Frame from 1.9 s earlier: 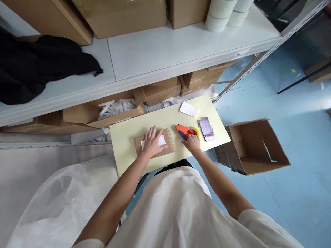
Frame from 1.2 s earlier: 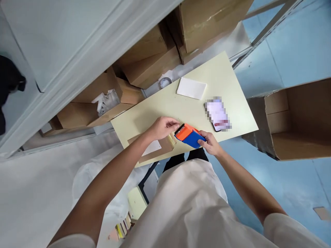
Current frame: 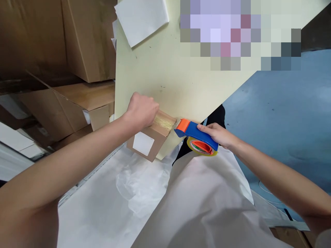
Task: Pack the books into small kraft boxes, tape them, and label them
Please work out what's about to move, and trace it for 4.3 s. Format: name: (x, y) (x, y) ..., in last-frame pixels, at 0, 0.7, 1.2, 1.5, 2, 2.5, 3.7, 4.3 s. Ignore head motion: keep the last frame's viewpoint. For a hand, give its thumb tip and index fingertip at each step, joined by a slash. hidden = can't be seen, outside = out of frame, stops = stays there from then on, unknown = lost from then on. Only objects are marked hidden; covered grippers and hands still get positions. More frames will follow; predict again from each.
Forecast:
small kraft box: (150, 135) (150, 138) (144, 127) (142, 125) (144, 127) (138, 124) (143, 124) (138, 123)
orange and blue tape dispenser: (197, 137) (191, 139) (158, 109) (154, 102) (192, 144) (159, 95) (159, 101) (176, 119)
left hand: (159, 115)/(154, 117) (155, 134)/(159, 117) (134, 122)/(126, 103) (142, 121)/(125, 99) (140, 120)/(118, 100) (133, 125)/(116, 107) (140, 129)/(116, 108) (137, 133)/(107, 123)
right hand: (197, 126)/(200, 139) (193, 127)/(195, 139) (159, 90)/(160, 101) (151, 81)/(152, 98) (194, 128)/(189, 134) (152, 68)/(147, 84) (151, 85)/(152, 97) (174, 103)/(169, 114)

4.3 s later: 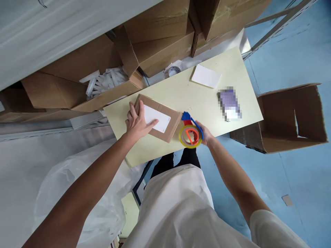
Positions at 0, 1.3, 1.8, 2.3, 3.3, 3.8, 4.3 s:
small kraft box: (156, 118) (156, 127) (157, 129) (156, 128) (155, 130) (161, 127) (165, 131)
orange and blue tape dispenser: (191, 132) (203, 113) (204, 85) hidden outside stops
left hand: (158, 124)/(142, 101) (171, 123)/(157, 100) (165, 129)/(150, 105) (161, 135)/(148, 116) (142, 121)/(127, 109) (136, 126)/(137, 120) (144, 142)/(142, 133)
right hand: (195, 122)/(188, 126) (187, 104)/(194, 108) unknown

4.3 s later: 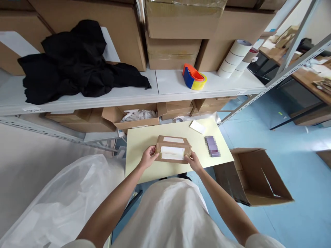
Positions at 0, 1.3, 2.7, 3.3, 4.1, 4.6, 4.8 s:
white adhesive label: hidden (196, 127) (194, 118) (188, 121) (191, 124) (190, 122) (194, 127)
left hand: (158, 154)/(157, 149) (182, 132)/(181, 127) (195, 119)/(194, 119) (184, 117)/(182, 117) (196, 120)/(194, 122) (192, 115)/(190, 119) (194, 120)/(193, 123)
right hand: (185, 156)/(185, 149) (196, 134)/(193, 131) (197, 121)/(198, 116) (192, 126)/(192, 121) (199, 125)/(196, 121) (198, 118)/(197, 114) (198, 123)/(195, 120)

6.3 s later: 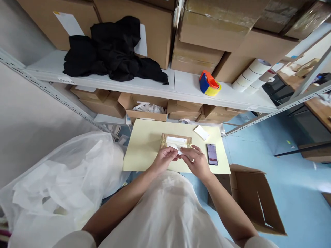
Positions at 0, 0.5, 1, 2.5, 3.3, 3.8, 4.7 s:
white adhesive label: (179, 152) (183, 152) (185, 149) (189, 146) (186, 145) (184, 154) (176, 144)
left hand: (178, 153)/(178, 155) (182, 150)/(182, 153) (187, 150)/(186, 154) unknown
right hand: (183, 156)/(179, 152) (183, 156)/(181, 151) (187, 152)/(184, 152) (195, 150)/(194, 153) (195, 153)/(194, 147) (196, 154)/(195, 159) (186, 145)/(187, 143)

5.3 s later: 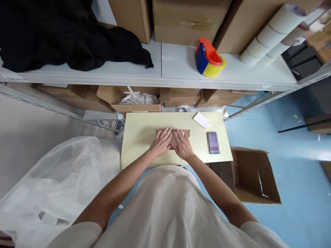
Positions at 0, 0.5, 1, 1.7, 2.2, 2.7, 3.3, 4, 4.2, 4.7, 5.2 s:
small kraft box: (173, 137) (173, 137) (173, 138) (257, 173) (301, 186) hidden hidden hidden hidden hidden hidden
white adhesive label: (173, 139) (173, 138) (173, 137) (259, 172) (308, 187) hidden hidden hidden hidden hidden hidden
left hand: (170, 144)/(172, 135) (158, 137)/(152, 128) (161, 141)/(158, 136) (247, 162)/(243, 152) (276, 174)/(277, 165) (203, 148)/(200, 140) (103, 216)/(101, 205) outside outside outside outside
right hand: (173, 145)/(175, 133) (179, 148)/(186, 136) (189, 142)/(189, 139) (280, 196)/(271, 189) (291, 206)/(296, 206) (239, 155)/(233, 151) (125, 197)/(122, 195) outside unknown

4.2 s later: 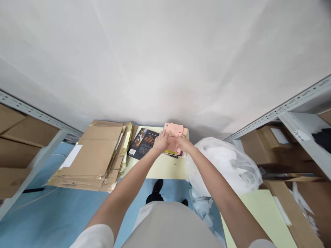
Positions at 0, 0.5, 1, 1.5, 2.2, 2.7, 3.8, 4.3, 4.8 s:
small pink book with picture cover: (174, 131) (176, 133) (174, 134) (223, 208) outside outside outside outside outside
left hand: (169, 144)/(169, 134) (166, 138)/(171, 133) (164, 132)/(166, 135) (214, 191)/(216, 198) outside outside outside outside outside

